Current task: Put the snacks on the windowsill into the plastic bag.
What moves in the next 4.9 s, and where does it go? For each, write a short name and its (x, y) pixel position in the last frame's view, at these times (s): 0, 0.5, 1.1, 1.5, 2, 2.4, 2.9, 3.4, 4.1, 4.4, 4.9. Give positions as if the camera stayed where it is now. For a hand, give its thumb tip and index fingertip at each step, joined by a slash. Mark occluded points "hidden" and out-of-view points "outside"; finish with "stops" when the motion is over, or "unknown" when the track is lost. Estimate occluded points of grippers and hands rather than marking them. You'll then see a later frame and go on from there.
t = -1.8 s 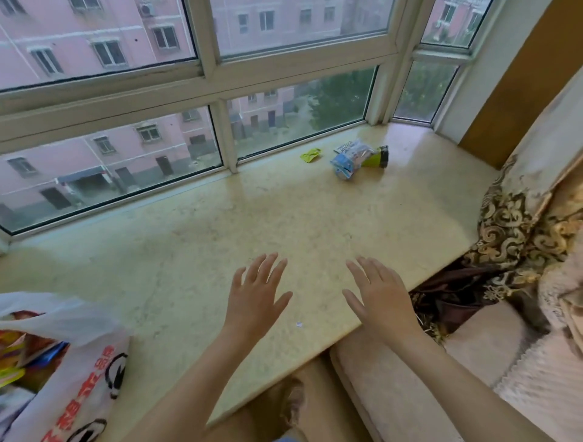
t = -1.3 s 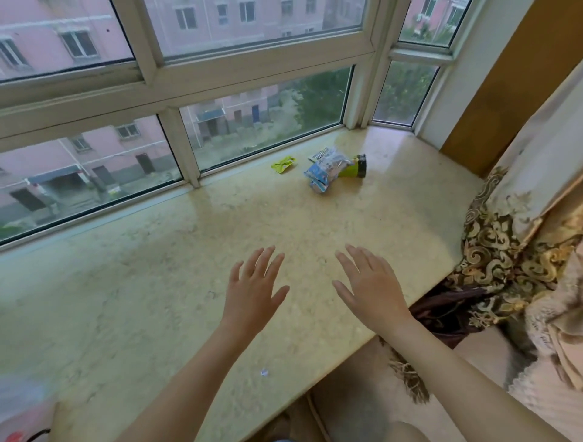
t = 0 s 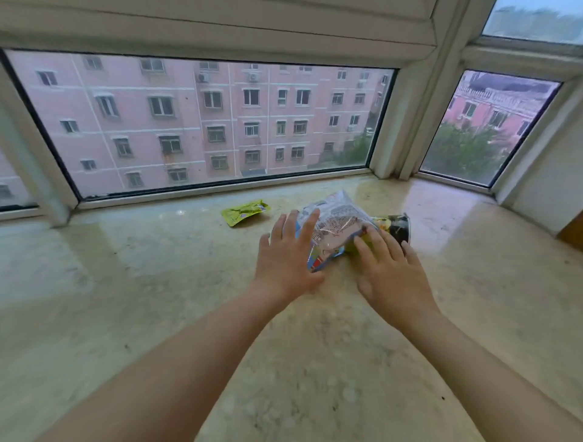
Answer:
blue and white snack bag: (333, 226) (323, 232) (288, 283) (265, 332) (226, 313) (205, 306) (155, 353) hidden hidden hidden hidden
green instant noodle cup: (390, 230) (366, 234) (360, 260) (350, 300) (301, 371) (222, 408) outside hidden hidden hidden hidden
left hand: (326, 267)/(316, 205) (310, 250)/(318, 205) (260, 301)/(282, 264) (189, 347)/(226, 287) (258, 326)/(198, 311) (208, 311)/(202, 307) (136, 399)/(119, 341) unknown
right hand: (365, 294)/(364, 251) (371, 250)/(367, 211) (365, 283)/(361, 237) (347, 311)/(358, 273) (337, 322)/(338, 307) outside/(252, 345) outside/(246, 404) unknown

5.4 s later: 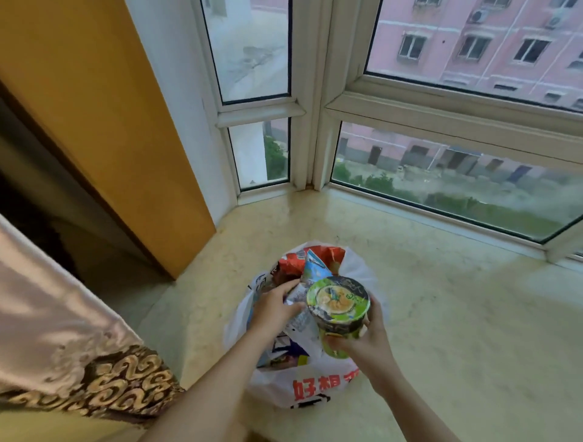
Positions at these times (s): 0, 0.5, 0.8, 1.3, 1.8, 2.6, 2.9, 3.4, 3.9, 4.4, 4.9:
blue and white snack bag: (309, 276) (317, 271) (322, 277) (312, 283) stops
green instant noodle cup: (338, 313) (331, 299) (314, 322) (303, 311) (307, 344) (311, 366) stops
left hand: (307, 301)/(299, 276) (308, 281)/(299, 258) (300, 280)/(301, 266) (273, 329)/(281, 302) (253, 400)/(263, 384) (308, 351)/(304, 348) (349, 339)/(358, 306) outside/(499, 407) outside outside outside
right hand: (329, 345)/(351, 292) (313, 323)/(344, 284) (288, 344)/(327, 309) (279, 328)/(320, 300) (291, 372)/(324, 335) (326, 373)/(328, 365) (370, 387)/(386, 355) outside outside outside outside

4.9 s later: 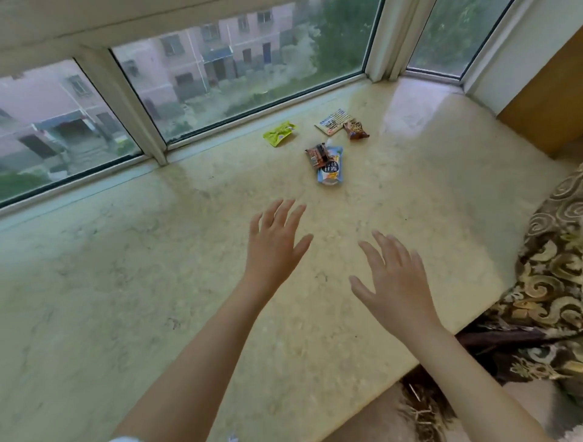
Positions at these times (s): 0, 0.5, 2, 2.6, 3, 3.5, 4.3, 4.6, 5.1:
brown snack packet with black stripe: (318, 156) (318, 156) (268, 204) (144, 372) outside hidden hidden outside outside
blue and yellow spouted pouch: (330, 167) (330, 167) (326, 217) (321, 356) outside hidden hidden outside outside
left hand: (308, 238)/(300, 210) (316, 186)/(305, 170) (276, 209)/(262, 190) (142, 398)/(99, 347) unknown
right hand: (352, 280)/(364, 249) (326, 200)/(337, 182) (325, 224)/(334, 191) (316, 388)/(343, 304) unknown

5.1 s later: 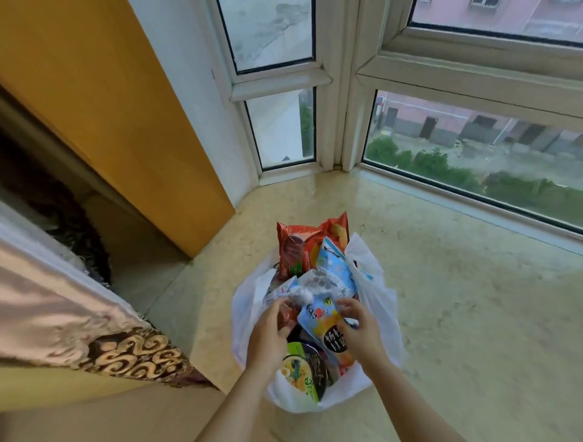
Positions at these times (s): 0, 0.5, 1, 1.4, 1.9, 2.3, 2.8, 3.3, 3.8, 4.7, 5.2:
blue and yellow spouted pouch: (327, 330) (325, 337) (333, 350) stops
left hand: (286, 326)/(288, 296) (283, 308)/(292, 288) (320, 389)/(318, 339) outside unknown
right hand: (339, 323)/(334, 306) (336, 319)/(332, 298) (374, 433)/(402, 384) outside unknown

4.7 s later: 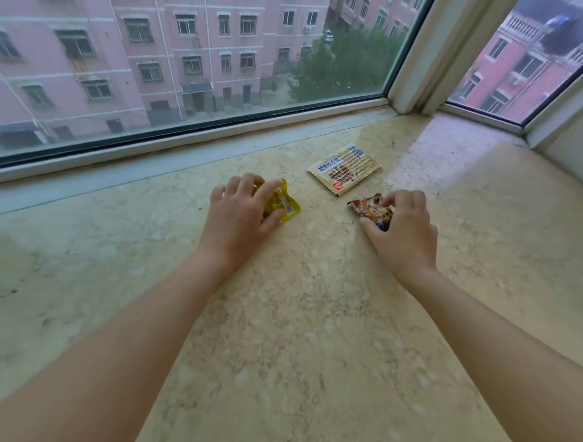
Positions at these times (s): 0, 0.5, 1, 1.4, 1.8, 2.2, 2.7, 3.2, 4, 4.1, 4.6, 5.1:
yellow-green snack packet: (278, 201) (251, 253) hidden hidden hidden hidden hidden hidden hidden hidden hidden hidden
small brown snack packet: (373, 211) (364, 239) (396, 381) hidden hidden hidden hidden hidden hidden hidden hidden hidden
left hand: (283, 208)/(276, 178) (264, 244)/(241, 223) unknown
right hand: (364, 216)/(381, 203) (348, 260)/(373, 223) unknown

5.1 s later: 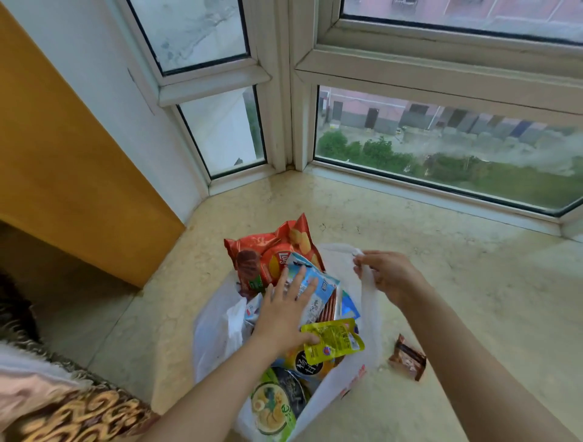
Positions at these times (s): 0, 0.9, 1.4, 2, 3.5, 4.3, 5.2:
blue and white snack bag: (310, 287) (336, 309) stops
small brown snack packet: (408, 357) (408, 357) (408, 357) (408, 357) (408, 357) (429, 367) hidden
white plastic shopping bag: (287, 342) (317, 334) (312, 331) (282, 324) (287, 313) stops
left hand: (322, 337)/(316, 276) (311, 315)/(321, 270) (264, 315)/(261, 288) (196, 202)/(192, 151) (423, 418)/(429, 378) (424, 378)/(426, 347) (272, 314)/(254, 273)
right hand: (356, 263)/(353, 258) (410, 276)/(416, 262) (393, 299)/(396, 281) (446, 236)/(435, 234) (461, 424)/(461, 377) (491, 420)/(490, 378) (462, 392)/(475, 354)

